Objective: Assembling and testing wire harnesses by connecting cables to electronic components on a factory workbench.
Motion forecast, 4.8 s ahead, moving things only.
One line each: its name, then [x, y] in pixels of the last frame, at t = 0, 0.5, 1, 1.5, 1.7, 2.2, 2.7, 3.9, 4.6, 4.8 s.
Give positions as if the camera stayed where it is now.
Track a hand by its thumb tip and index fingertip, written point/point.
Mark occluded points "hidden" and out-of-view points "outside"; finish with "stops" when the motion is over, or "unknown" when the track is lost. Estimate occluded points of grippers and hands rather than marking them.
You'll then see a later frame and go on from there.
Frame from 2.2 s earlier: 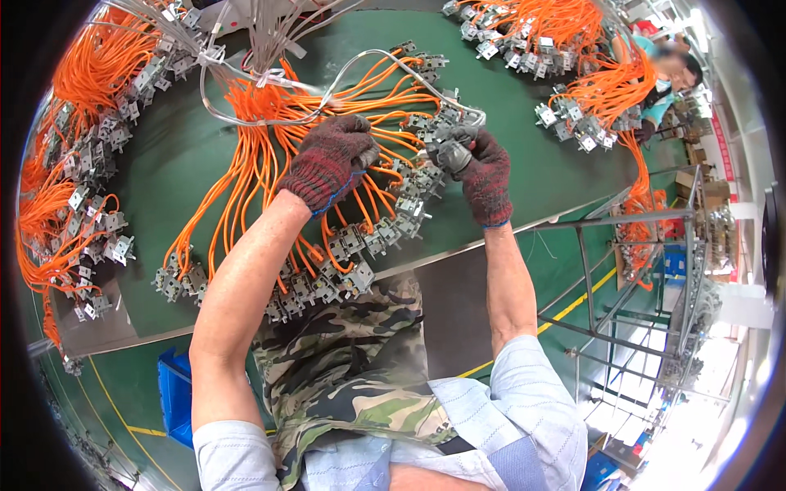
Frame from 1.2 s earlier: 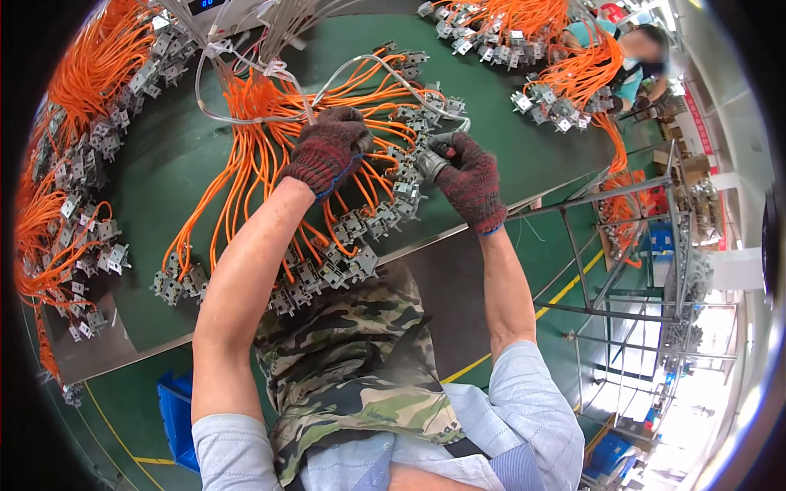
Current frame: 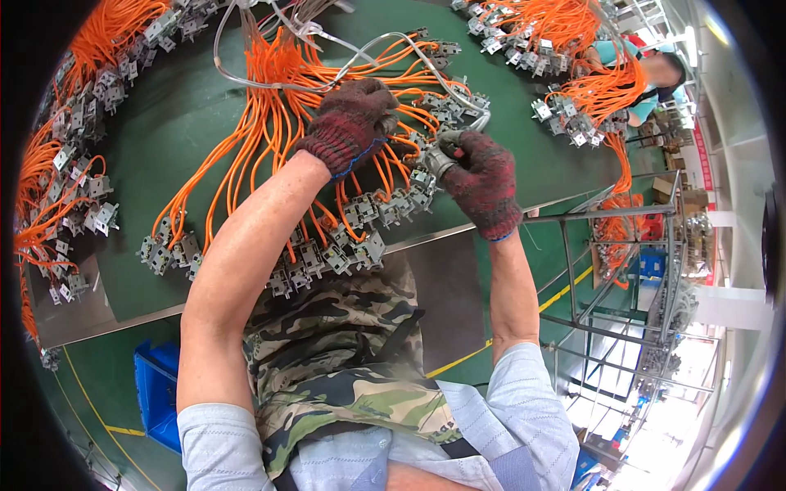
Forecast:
test probe with white cable: [442, 142] [448, 141] [432, 142] [471, 166] [456, 171] [445, 177] [443, 184] [462, 166] [441, 150] [446, 152]
left hand: [387, 121]/[389, 105] [403, 188]/[399, 157] [399, 187]/[405, 164] [399, 176]/[401, 156] [398, 177]/[397, 157] [401, 176]/[401, 157] [278, 251]/[240, 181] [178, 168]/[152, 142] [168, 224]/[162, 193] [194, 247]/[182, 198]
right hand: [435, 161]/[443, 145] [439, 156]/[444, 141] [430, 156]/[435, 141] [466, 169]/[470, 161] [450, 180]/[457, 171] [434, 186]/[443, 165] [435, 191]/[445, 174] [462, 170]/[467, 159] [436, 153]/[441, 145] [444, 154]/[447, 146]

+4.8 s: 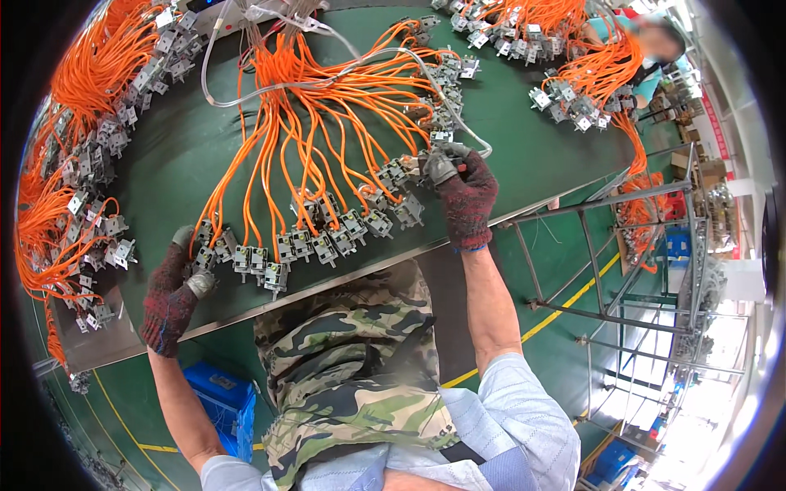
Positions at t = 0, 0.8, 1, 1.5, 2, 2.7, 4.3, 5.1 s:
test probe with white cable: [437, 156] [427, 170] [425, 172] [420, 202] [413, 210] [444, 219] [393, 210] [364, 209]
left hand: [205, 275]/[190, 230] [232, 289]/[186, 252] [245, 285]/[187, 250] [241, 280]/[188, 248] [233, 277]/[186, 247] [234, 275]/[187, 247] stops
right hand: [435, 159]/[438, 149] [423, 173]/[428, 160] [422, 177]/[430, 163] [412, 209]/[419, 195] [404, 219]/[408, 202] [436, 221]/[447, 208] [386, 214]/[392, 196] [355, 220]/[359, 199]

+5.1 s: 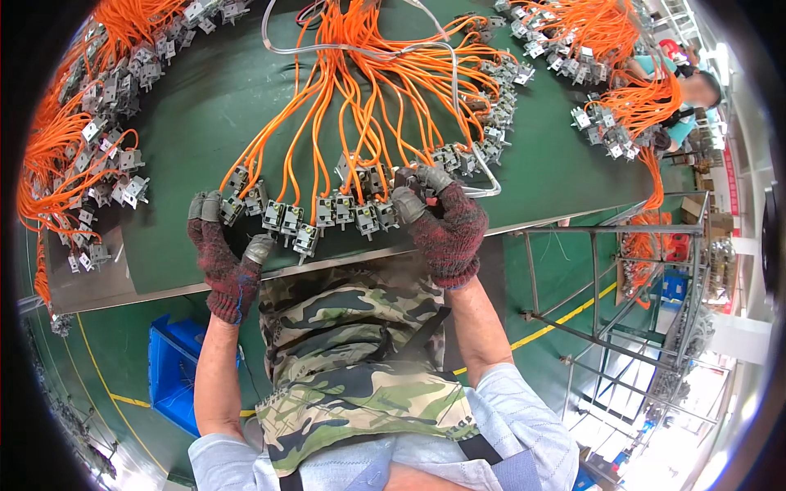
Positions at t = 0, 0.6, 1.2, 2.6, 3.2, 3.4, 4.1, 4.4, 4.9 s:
bundle of orange cables with metal components: [368, 110] [368, 110] [368, 110] [368, 110] [368, 110] [368, 109] [406, 110] [408, 108] [404, 113]
test probe with white cable: [415, 187] [425, 194] [422, 222] [385, 204] [383, 203] [383, 203] [464, 179] [466, 182] [464, 188]
left hand: [262, 234]/[213, 191] [262, 231]/[214, 189] [260, 231]/[214, 190] [269, 235]/[218, 190] [259, 239]/[224, 187] [261, 236]/[230, 180] [345, 241]/[332, 194] [393, 180]/[413, 130] [406, 173]/[412, 121]
right hand: [404, 195]/[412, 175] [422, 201]/[429, 182] [418, 237]/[426, 217] [373, 214]/[391, 186] [373, 213]/[388, 182] [372, 216]/[386, 182] [456, 190]/[463, 171] [455, 188]/[464, 170] [451, 198]/[462, 175]

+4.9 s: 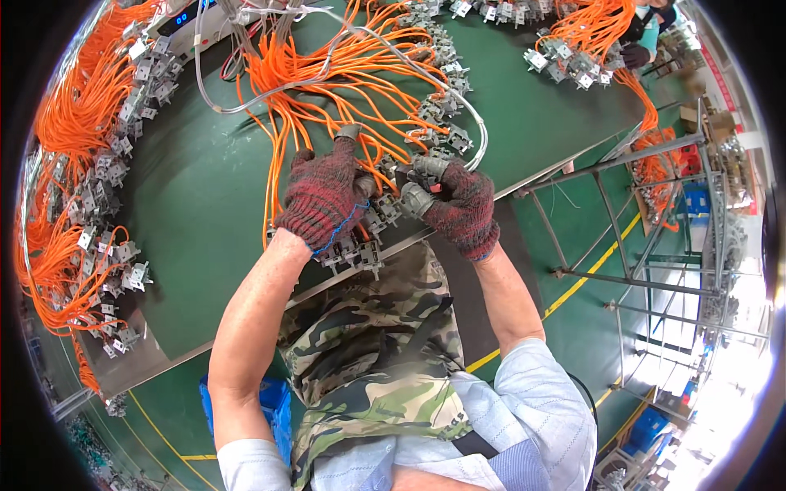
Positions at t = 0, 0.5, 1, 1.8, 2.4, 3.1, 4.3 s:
bundle of orange cables with metal components: [348, 123] [348, 123] [348, 123] [348, 123] [348, 123] [367, 102] [376, 107]
test probe with white cable: [420, 180] [417, 186] [432, 196] [413, 210] [414, 207] [453, 138] [451, 166]
left hand: [362, 184]/[351, 132] [359, 185]/[351, 131] [365, 182]/[358, 130] [362, 188]/[359, 135] [298, 285]/[252, 214] [382, 212]/[349, 173] [386, 216]/[349, 174]
right hand: [410, 194]/[414, 168] [409, 197]/[408, 171] [427, 205]/[428, 183] [398, 224]/[400, 197] [400, 216]/[402, 196] [445, 144]/[446, 132] [441, 169]/[442, 153]

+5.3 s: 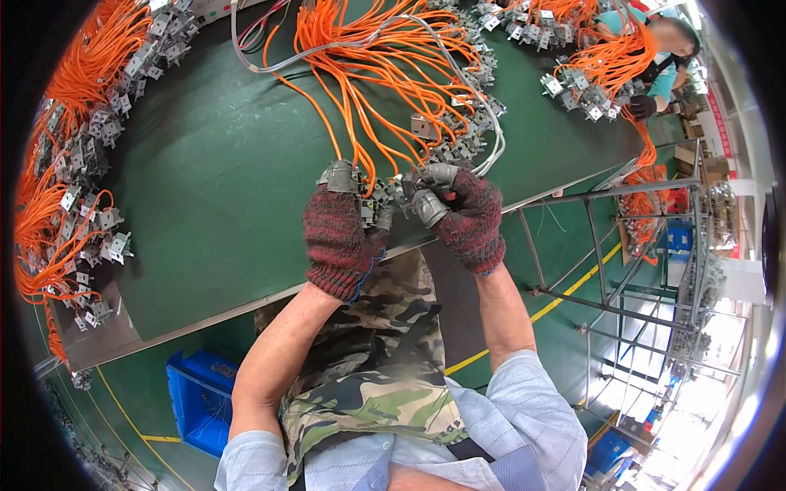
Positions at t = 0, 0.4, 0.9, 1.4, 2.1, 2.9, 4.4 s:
bundle of orange cables with metal components: [391, 104] [390, 105] [390, 101] [393, 104] [392, 107] [392, 101] [404, 82]
test probe with white cable: [425, 189] [417, 197] [393, 193] [424, 208] [422, 219] [394, 226] [235, 277]
left hand: [382, 208]/[353, 168] [382, 207]/[348, 165] [379, 213]/[343, 164] [389, 211]/[348, 169] [374, 233]/[344, 179] [344, 181]/[370, 178] [377, 212]/[373, 193]
right hand: [420, 196]/[418, 175] [414, 206]/[409, 187] [386, 207]/[393, 175] [410, 214]/[421, 188] [410, 229]/[419, 201] [389, 248]/[400, 227] [252, 295]/[235, 288]

